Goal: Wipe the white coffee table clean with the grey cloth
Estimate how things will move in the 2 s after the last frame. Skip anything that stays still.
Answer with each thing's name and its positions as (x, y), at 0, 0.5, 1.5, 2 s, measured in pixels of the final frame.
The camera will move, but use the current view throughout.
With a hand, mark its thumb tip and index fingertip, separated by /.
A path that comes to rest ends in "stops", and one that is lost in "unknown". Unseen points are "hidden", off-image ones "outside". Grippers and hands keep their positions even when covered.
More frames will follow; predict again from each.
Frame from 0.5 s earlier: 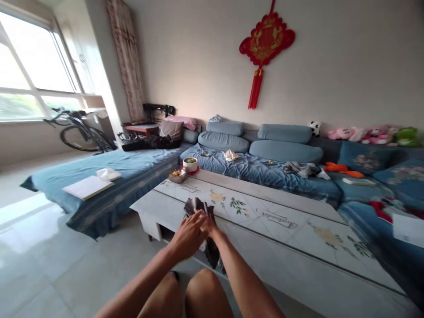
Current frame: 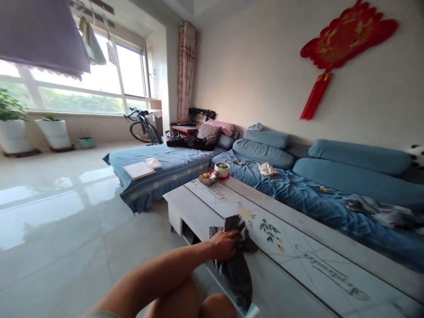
grey cloth: (234, 254) (196, 206) (207, 209) (228, 195)
left hand: (234, 252)/(238, 236) (197, 206)/(195, 198) (207, 205)/(209, 197) (230, 193)/(229, 187)

